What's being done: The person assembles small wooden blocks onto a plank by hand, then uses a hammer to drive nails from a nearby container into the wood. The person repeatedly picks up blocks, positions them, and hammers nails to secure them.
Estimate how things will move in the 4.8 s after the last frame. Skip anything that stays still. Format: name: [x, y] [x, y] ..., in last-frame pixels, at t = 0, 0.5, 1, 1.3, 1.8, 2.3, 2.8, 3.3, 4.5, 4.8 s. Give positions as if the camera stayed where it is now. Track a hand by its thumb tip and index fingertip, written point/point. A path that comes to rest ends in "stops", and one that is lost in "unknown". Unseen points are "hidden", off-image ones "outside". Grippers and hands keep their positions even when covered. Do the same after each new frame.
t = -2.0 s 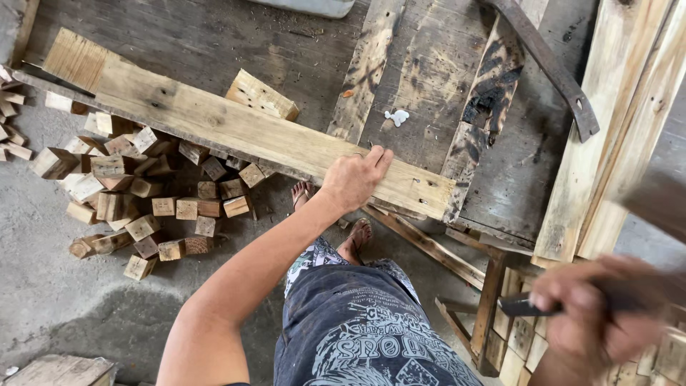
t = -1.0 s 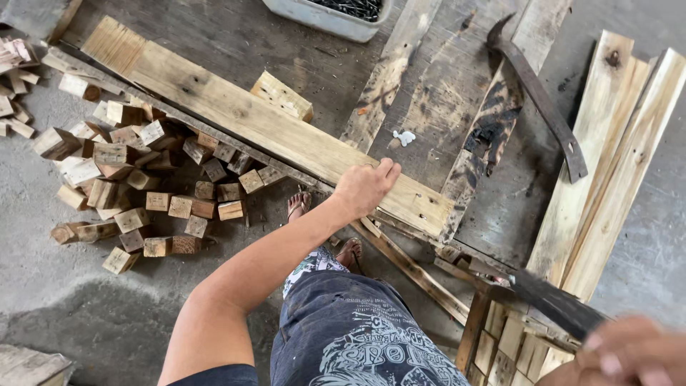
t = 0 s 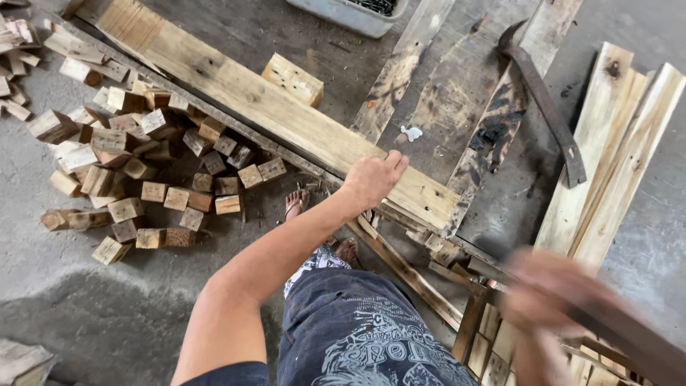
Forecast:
claw hammer with dark handle: [611, 322] [444, 238] [389, 185] [359, 112] [345, 105] stops
long pale wooden plank: [300, 127] [272, 136] [258, 116] [258, 116] [247, 110] [231, 105] [229, 85] [224, 97] [269, 131] [269, 131]
tan wooden block: [129, 24] [129, 24] [129, 24] [129, 24] [108, 15] [113, 32] [129, 44] [118, 26] [184, 29] [159, 36]
yellowish wooden block with nail holes: [293, 81] [293, 81] [293, 81] [293, 81] [293, 81] [293, 81] [293, 81] [293, 81] [197, 30] [183, 15]
left hand: [380, 182]/[404, 154] [364, 192]/[383, 166] [244, 147]/[247, 153] [109, 120]/[115, 122] outside outside/[103, 8] [107, 59]/[123, 6] [125, 67]/outside [158, 32]/outside [137, 41]/outside
right hand: [520, 273]/[531, 246] [435, 255]/[454, 252] [384, 204]/[406, 196] [359, 123]/[376, 109] [172, 100]/[182, 37] [164, 95]/[173, 35] [160, 64]/outside [142, 77]/[157, 12] [235, 43]/[250, 44] [203, 91]/[243, 40]

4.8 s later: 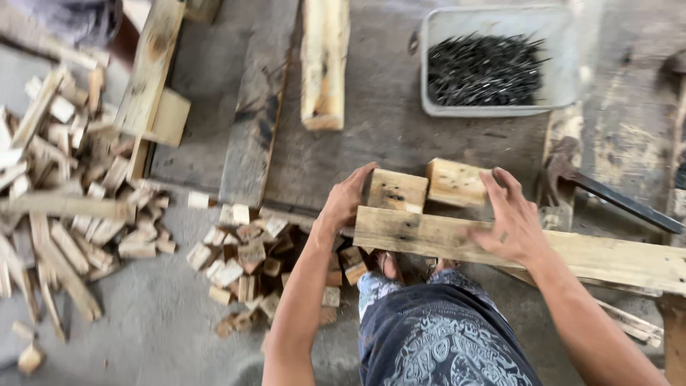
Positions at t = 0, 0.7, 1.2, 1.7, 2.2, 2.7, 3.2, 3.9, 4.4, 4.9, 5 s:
long pale wooden plank: [525, 247] [528, 235] [533, 240] [526, 235] [532, 238] [523, 236] [529, 237] [533, 229] [524, 223] stops
tan wooden block: [397, 192] hidden hidden [358, 219] [358, 214] [357, 210] [356, 212] [361, 207] [359, 213] hidden hidden
left hand: [378, 202]/[376, 163] [377, 241]/[363, 187] [378, 242]/[368, 187] [370, 247]/[363, 183] [371, 237]/[341, 205] [369, 232]/[355, 217] [368, 233]/[354, 220] [361, 232]/[357, 218] [327, 240]/[326, 237] [361, 232]/[359, 226] [376, 211]/[368, 203]
right hand: [461, 232]/[484, 171] [478, 244]/[483, 209] [480, 241]/[483, 205] [478, 242]/[479, 208] [422, 254]/[421, 205] [409, 244]/[391, 202] [412, 244]/[393, 203] [404, 244]/[394, 205] stops

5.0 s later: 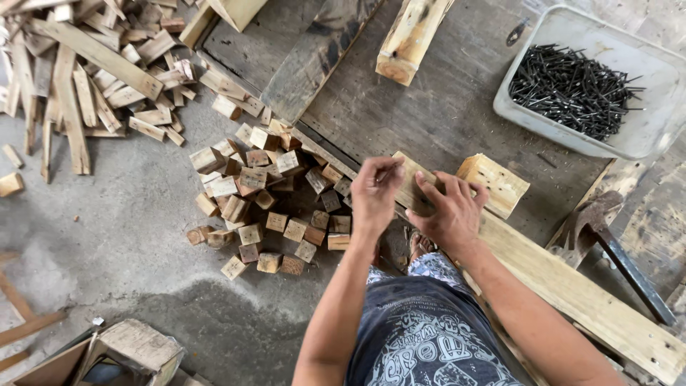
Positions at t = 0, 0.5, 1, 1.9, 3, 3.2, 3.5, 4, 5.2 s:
claw hammer with dark handle: [616, 252] [616, 252] [625, 248] [491, 190] [492, 230] [522, 217] [522, 236] [508, 242] [534, 207]
left hand: [402, 171]/[398, 162] [409, 168]/[406, 164] [418, 168]/[421, 159] [421, 166]/[421, 161] [404, 183]/[385, 164] [407, 184]/[389, 166] [409, 184]/[393, 164] [417, 180]/[398, 168] [416, 181]/[396, 169]
right hand: [409, 215]/[418, 177] [415, 218]/[422, 174] [605, 256]/[629, 246] [493, 216]/[501, 208] [486, 252]/[497, 246] [504, 247]/[511, 238] [510, 262]/[524, 258] [503, 268]/[514, 261] [523, 233]/[528, 225]

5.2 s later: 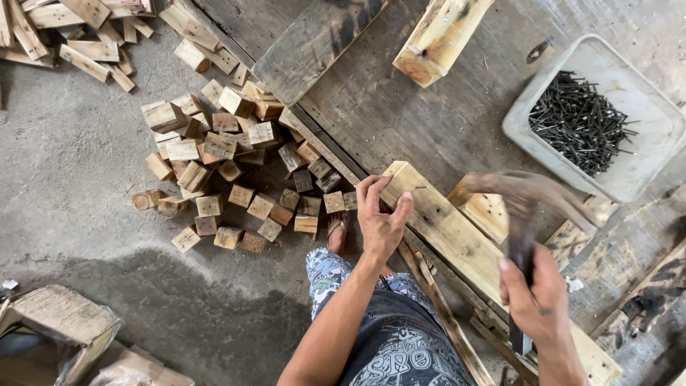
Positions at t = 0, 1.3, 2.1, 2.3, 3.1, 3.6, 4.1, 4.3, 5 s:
claw hammer with dark handle: [521, 241] [516, 261] [486, 250] [478, 253] [539, 299] [590, 306] [566, 279] [514, 322] [485, 251]
left hand: [408, 194]/[389, 176] [395, 189]/[392, 178] [400, 184]/[399, 175] [373, 167]/[378, 158] [394, 217]/[422, 161] [393, 217]/[422, 160] [387, 213]/[418, 162] [388, 219]/[417, 164] [391, 214]/[423, 171]
right hand: [504, 263]/[509, 254] [470, 261]/[478, 252] [470, 273]/[483, 276] [461, 275]/[477, 275] [487, 309]/[501, 301] [515, 310]/[519, 302] [514, 291]/[524, 284] [523, 333]/[539, 323] [452, 277]/[462, 277]

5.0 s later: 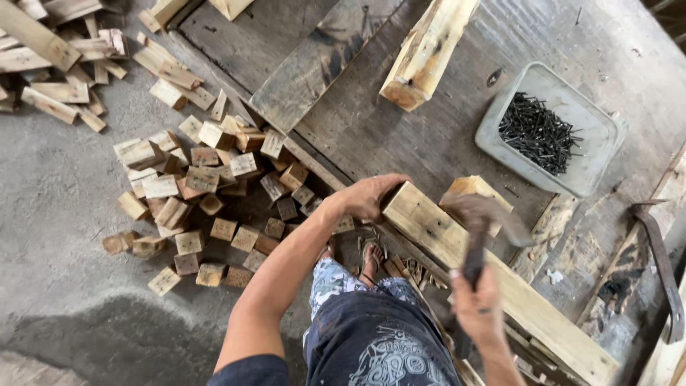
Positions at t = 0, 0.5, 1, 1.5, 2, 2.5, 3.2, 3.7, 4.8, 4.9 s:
claw hammer with dark handle: [476, 249] [479, 251] [501, 250] [490, 264] [477, 260] [483, 286] [483, 268] [493, 277] [468, 232] [494, 240]
long pale wooden plank: [502, 283] [502, 283] [502, 283] [502, 283] [502, 283] [502, 283] [502, 283] [502, 283] [511, 300] [503, 303]
yellowish wooden block with nail holes: [476, 202] [476, 202] [476, 202] [476, 202] [476, 202] [476, 202] [476, 202] [481, 203] [504, 209] [504, 209]
left hand: [387, 224]/[413, 180] [387, 227]/[411, 180] [387, 222]/[419, 185] [387, 221]/[417, 185] [384, 225]/[418, 190] [403, 187]/[422, 152] [527, 119]/[528, 109] [468, 204]/[438, 190] [425, 248]/[420, 198] [405, 263]/[414, 201]
right hand: [450, 276]/[459, 275] [452, 282]/[461, 279] [466, 277]/[476, 277] [463, 288]/[471, 286] [460, 286]/[467, 283] [480, 308]/[485, 299] [476, 288]/[476, 263] [485, 301]/[484, 297] [468, 249]/[470, 236] [481, 256]/[485, 233]

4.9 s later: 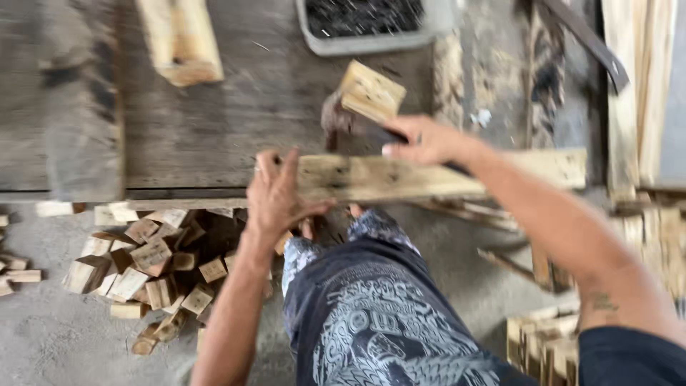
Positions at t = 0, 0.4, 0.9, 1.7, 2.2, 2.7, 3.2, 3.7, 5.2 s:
claw hammer with dark handle: [381, 132] [489, 89] [419, 115] [357, 107] [348, 133] [399, 190] [378, 198] [382, 198] [492, 206]
long pale wooden plank: [434, 177] [401, 181] [406, 179] [402, 180] [409, 181] stops
thin dark nail: hidden hidden hidden hidden hidden [196, 181] [251, 174] [299, 176] [318, 168]
left hand: [328, 208]/[292, 148] [260, 203]/[265, 151] [301, 197]/[271, 146] [282, 170]/[257, 142] [282, 170]/[256, 143] [209, 183]/[199, 161] [265, 179]/[263, 167] [299, 179]/[297, 176] [279, 189]/[278, 138]
right hand: [379, 156]/[371, 130] [486, 118]/[480, 93] [423, 136]/[416, 112] [371, 130]/[363, 115] [354, 149]/[340, 115] [396, 215]/[400, 179] [380, 220]/[381, 189] [383, 219]/[386, 180] [445, 226]/[448, 208]

